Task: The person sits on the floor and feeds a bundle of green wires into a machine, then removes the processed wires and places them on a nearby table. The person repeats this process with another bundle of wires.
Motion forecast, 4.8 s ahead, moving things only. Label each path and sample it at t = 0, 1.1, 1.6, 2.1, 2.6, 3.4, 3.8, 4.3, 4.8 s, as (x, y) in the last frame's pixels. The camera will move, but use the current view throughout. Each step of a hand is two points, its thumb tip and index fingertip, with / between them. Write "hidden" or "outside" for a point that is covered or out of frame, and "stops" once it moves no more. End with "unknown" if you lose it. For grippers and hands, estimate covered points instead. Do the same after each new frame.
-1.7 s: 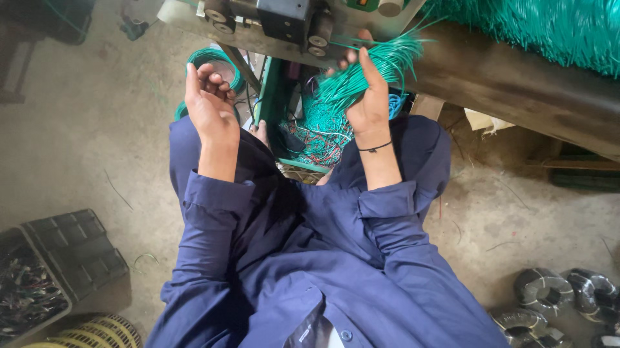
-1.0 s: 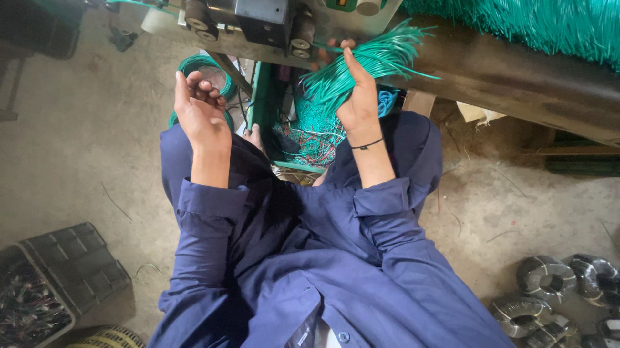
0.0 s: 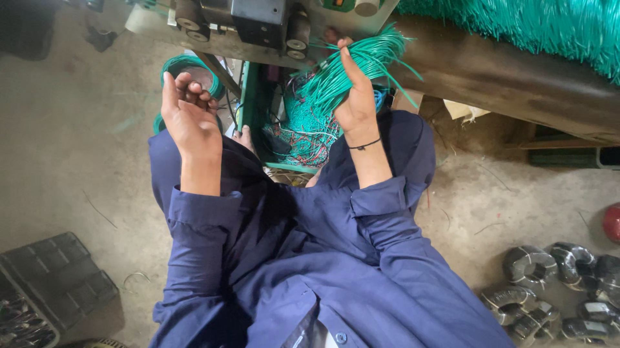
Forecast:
left hand: (162, 77)/(184, 79) (147, 75)/(169, 80) (149, 73)/(174, 79) (165, 70)/(187, 76) (168, 67)/(189, 72) (163, 68)/(186, 73) (165, 66)/(187, 71) stops
right hand: (347, 54)/(341, 43) (329, 56)/(327, 46) (329, 59)/(324, 47) (344, 53)/(340, 44) (344, 51)/(340, 40) (330, 59)/(324, 36) (333, 47)/(328, 32) (335, 46)/(331, 31) (340, 45)/(334, 37)

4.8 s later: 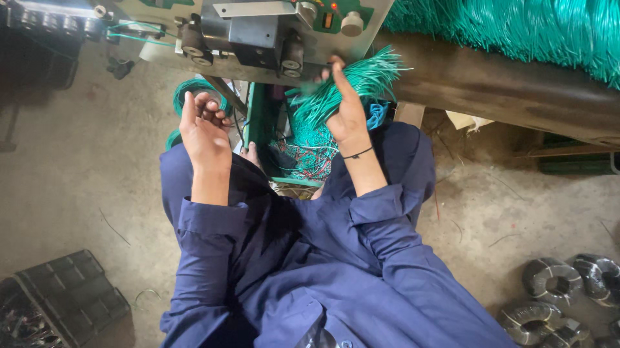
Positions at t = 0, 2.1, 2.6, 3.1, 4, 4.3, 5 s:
left hand: (186, 96)/(205, 100) (179, 97)/(184, 103) (202, 89)/(220, 89) (199, 87)/(218, 88) (198, 91)/(215, 95) stops
right hand: (337, 66)/(332, 60) (447, 31)/(453, 11) unknown

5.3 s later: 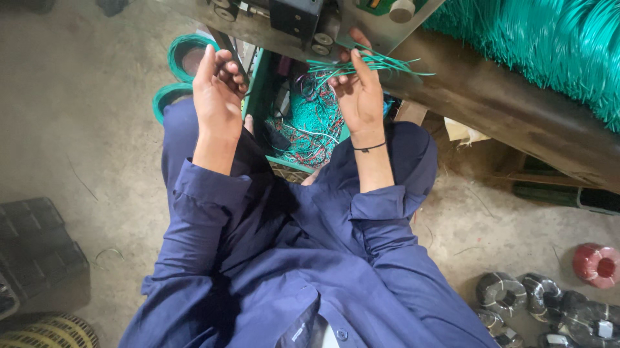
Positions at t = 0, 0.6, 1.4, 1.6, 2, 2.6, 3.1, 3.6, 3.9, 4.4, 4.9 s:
bundle of green wires: (364, 65) (366, 64) (362, 67) (360, 67) (359, 68) (359, 67) (364, 69) (362, 69) (371, 68) (372, 77) (365, 81)
left hand: (207, 49)/(224, 57) (205, 50)/(222, 57) (208, 50)/(225, 58) (207, 51)/(225, 58) (206, 51)/(223, 59) (207, 50)/(224, 58) (208, 51)/(226, 59) (232, 56)/(248, 64) (272, 70)/(297, 75) (291, 64)/(328, 64) (287, 68)/(327, 70)
right hand: (358, 55)/(357, 35) (358, 56)/(355, 41) (356, 56)/(354, 40) (357, 56)/(353, 39) (354, 57)/(352, 37) (358, 56)/(355, 36) (359, 59)/(360, 41) (359, 57)/(356, 42) (369, 60)/(364, 50) stops

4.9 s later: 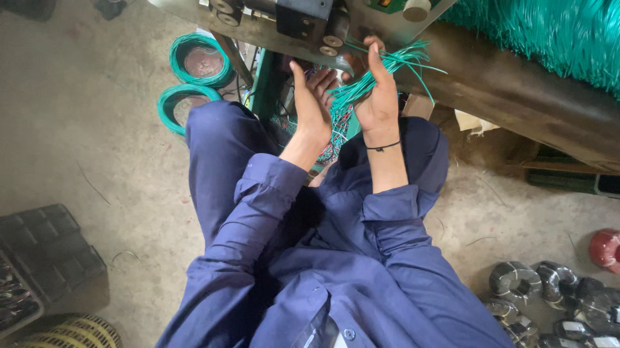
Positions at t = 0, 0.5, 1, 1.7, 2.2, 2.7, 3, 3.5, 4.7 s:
left hand: (292, 66)/(332, 65) (294, 69)/(335, 67) (293, 62)/(338, 54) (274, 65)/(304, 58) (343, 184)/(345, 171) (335, 158)/(338, 164) (329, 158)/(328, 161) (346, 194)/(347, 181) (346, 192)/(348, 179)

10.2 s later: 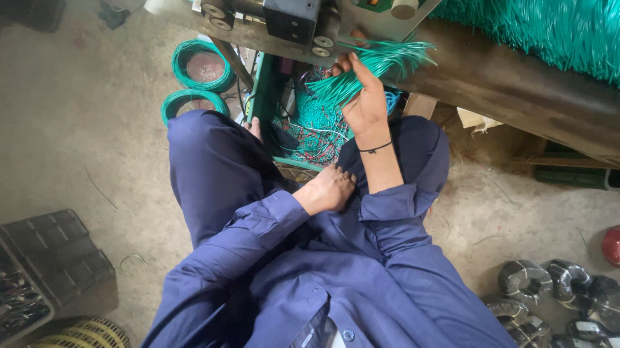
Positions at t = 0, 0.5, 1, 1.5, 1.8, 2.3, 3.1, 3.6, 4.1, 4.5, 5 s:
left hand: (342, 194)/(348, 179) (343, 194)/(349, 178) (342, 193)/(348, 179) (343, 193)/(348, 178) (347, 189)/(350, 179) (341, 141)/(330, 137) (282, 82)/(314, 81) (280, 74)/(320, 66) (278, 69)/(314, 58) (282, 82)/(296, 66) (274, 103)/(296, 106)
right hand: (355, 54)/(349, 48) (358, 53)/(351, 45) (358, 54)/(352, 48) (361, 53)/(356, 39) (368, 53)/(359, 44) (366, 52)/(361, 42) (363, 57)/(362, 40) (363, 53)/(357, 48) (360, 55)/(357, 38) (370, 53)/(362, 45) (366, 54)/(360, 43)

